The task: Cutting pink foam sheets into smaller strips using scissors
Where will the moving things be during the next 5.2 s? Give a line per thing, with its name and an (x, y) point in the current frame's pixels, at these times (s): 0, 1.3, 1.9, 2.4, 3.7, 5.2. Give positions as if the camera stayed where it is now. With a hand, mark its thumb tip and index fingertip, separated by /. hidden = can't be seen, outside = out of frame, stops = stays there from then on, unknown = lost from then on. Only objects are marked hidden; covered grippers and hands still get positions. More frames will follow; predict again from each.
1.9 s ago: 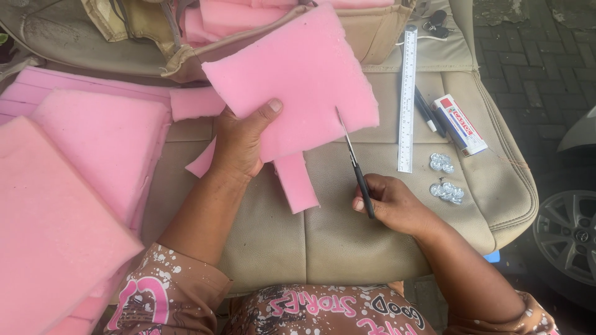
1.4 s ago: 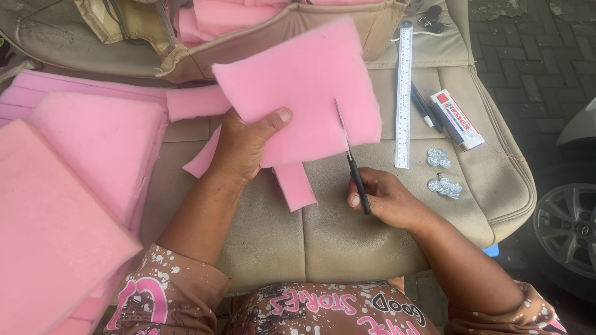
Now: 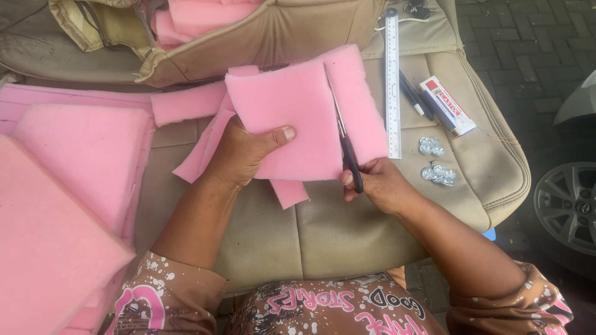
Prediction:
black-handled scissors: (344, 137) (343, 133) (419, 117) (346, 154) (336, 157) (340, 151)
pink foam sheet piece: (305, 116) (288, 137) (342, 113) (252, 71) (293, 111) (261, 83)
long pink foam strip: (288, 190) (288, 190) (265, 115) (299, 172) stops
left hand: (293, 130)/(283, 109) (294, 143)/(288, 123) (298, 143)/(315, 98) (253, 102)/(242, 80) (292, 142)/(288, 111) (260, 106)/(257, 97)
right hand: (341, 178)/(343, 182) (340, 165)/(345, 182) (365, 137)/(361, 134) (342, 197)/(344, 189) (329, 190)/(340, 194) (333, 188)/(338, 193)

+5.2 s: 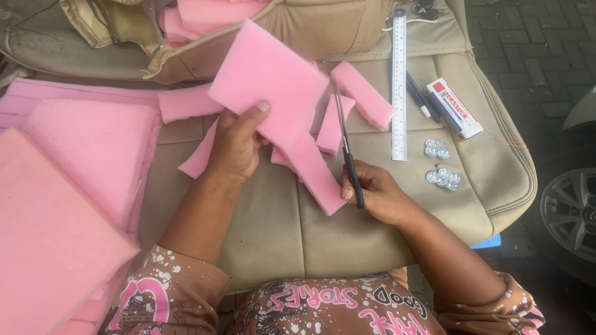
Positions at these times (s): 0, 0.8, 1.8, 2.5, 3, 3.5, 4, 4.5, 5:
black-handled scissors: (346, 152) (348, 148) (330, 154) (326, 155) (327, 155) (327, 161) (331, 166) (326, 162) (322, 158)
pink foam sheet piece: (269, 82) (271, 77) (291, 87) (296, 100) (304, 113) (301, 128) (289, 147) (293, 164) (284, 174)
left hand: (268, 105)/(265, 96) (263, 100)/(278, 101) (299, 124)/(295, 121) (303, 117)/(291, 101) (318, 134)/(306, 109) (286, 111)/(280, 109) (281, 110)/(279, 110) (298, 135)/(297, 128) (298, 144)/(299, 139)
right hand: (339, 189)/(343, 193) (336, 181)/(349, 183) (333, 191)/(342, 192) (329, 197)/(342, 201) (328, 188)/(341, 196) (329, 197)/(341, 200) (334, 202)/(341, 200) (328, 200)/(342, 205) (328, 197)/(341, 206)

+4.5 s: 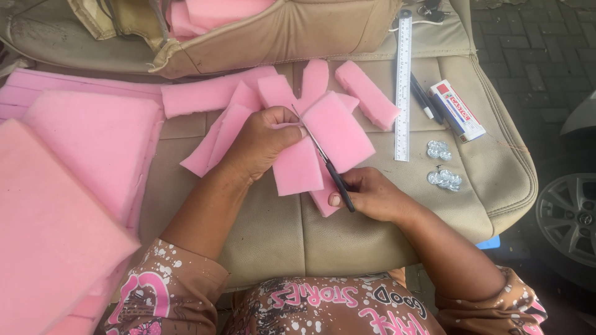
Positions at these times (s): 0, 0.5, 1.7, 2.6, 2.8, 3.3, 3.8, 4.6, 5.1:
black-handled scissors: (328, 162) (324, 158) (334, 126) (332, 132) stops
pink foam sheet piece: (297, 163) (287, 173) (301, 109) (301, 109) (301, 109) (301, 109) (301, 109) (301, 109) (286, 130)
long pink foam strip: (326, 197) (326, 197) (326, 197) (326, 197) (326, 197) (326, 197) (326, 197) (326, 197) (267, 104)
beige cover stuffed with foam: (277, 31) (277, 31) (277, 31) (277, 31) (277, 31) (281, 22) outside (334, 16) (334, 16)
left hand: (301, 134)/(300, 127) (301, 143)/(301, 138) (305, 145)/(297, 103) (314, 142)/(297, 98) (317, 142)/(292, 93) (211, 71)/(229, 67) (242, 11)/(251, 13) (279, 128)/(279, 103) (294, 166)/(280, 157)
right hand: (329, 200)/(342, 205) (329, 197)/(342, 207) (351, 153)/(359, 151) (330, 240)/(315, 202) (333, 137)/(325, 99) (311, 51)/outside outside/(367, 5) (319, 178)/(309, 109) (317, 177)/(318, 140)

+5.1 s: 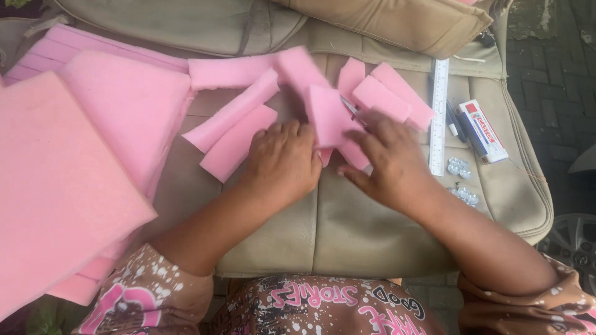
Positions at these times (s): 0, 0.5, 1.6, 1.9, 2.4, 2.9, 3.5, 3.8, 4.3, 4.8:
pink foam sheet piece: (328, 116) (302, 224) stops
small pink foam block: (382, 100) (382, 100) (382, 100) (382, 100) (350, 101) (376, 110) (366, 123) (363, 114) (343, 134) (337, 147)
long pink foam strip: (312, 88) (324, 109) (324, 109) (324, 109) (324, 109) (340, 140) (324, 117) (317, 92) (315, 84) (309, 75)
pink foam strip: (405, 95) (405, 95) (405, 95) (405, 95) (367, 78) (359, 80) (348, 83) (345, 83) (339, 85) (329, 87)
pink foam strip: (231, 110) (231, 110) (231, 110) (231, 110) (230, 108) (301, 109) (290, 78) (317, 146) (278, 109) (245, 44)
pink foam strip: (238, 142) (238, 142) (238, 142) (238, 142) (258, 111) (309, 132) (289, 123) (294, 138) (257, 122) (235, 107)
pink foam strip: (350, 79) (350, 79) (350, 79) (350, 79) (350, 79) (318, 160) (303, 139) (285, 77) (259, 53) (260, 86)
left hand: (318, 157)/(305, 146) (350, 262)/(369, 241) (322, 272)/(348, 242) (345, 274)/(357, 241) (270, 118)/(247, 69) (313, 121)/(307, 86) (295, 136)/(280, 75) (327, 113)/(286, 64) (283, 106)/(229, 49) (311, 151)/(333, 114)
right hand: (339, 171)/(347, 134) (337, 196)/(339, 191) (384, 299)/(352, 262) (370, 250)/(357, 223) (346, 134)/(363, 87) (372, 135)/(377, 92) (348, 158)/(368, 92) (343, 148)/(363, 86) (353, 123)/(339, 106) (347, 140)/(338, 130)

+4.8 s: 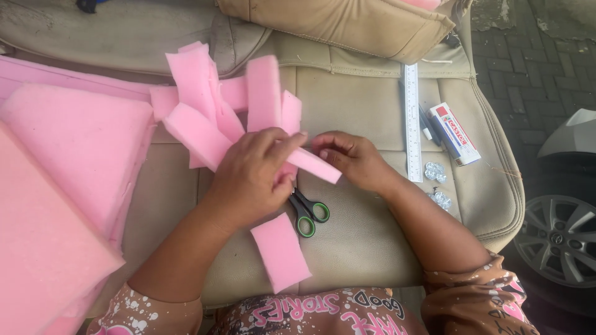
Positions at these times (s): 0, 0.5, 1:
small pink foam block: (312, 165) (225, 85) (255, 112)
left hand: (284, 173)/(303, 135) (217, 114)/(207, 109) (252, 149)/(246, 117)
right hand: (322, 154)/(312, 144) (292, 195)/(287, 151) (311, 223)/(319, 199)

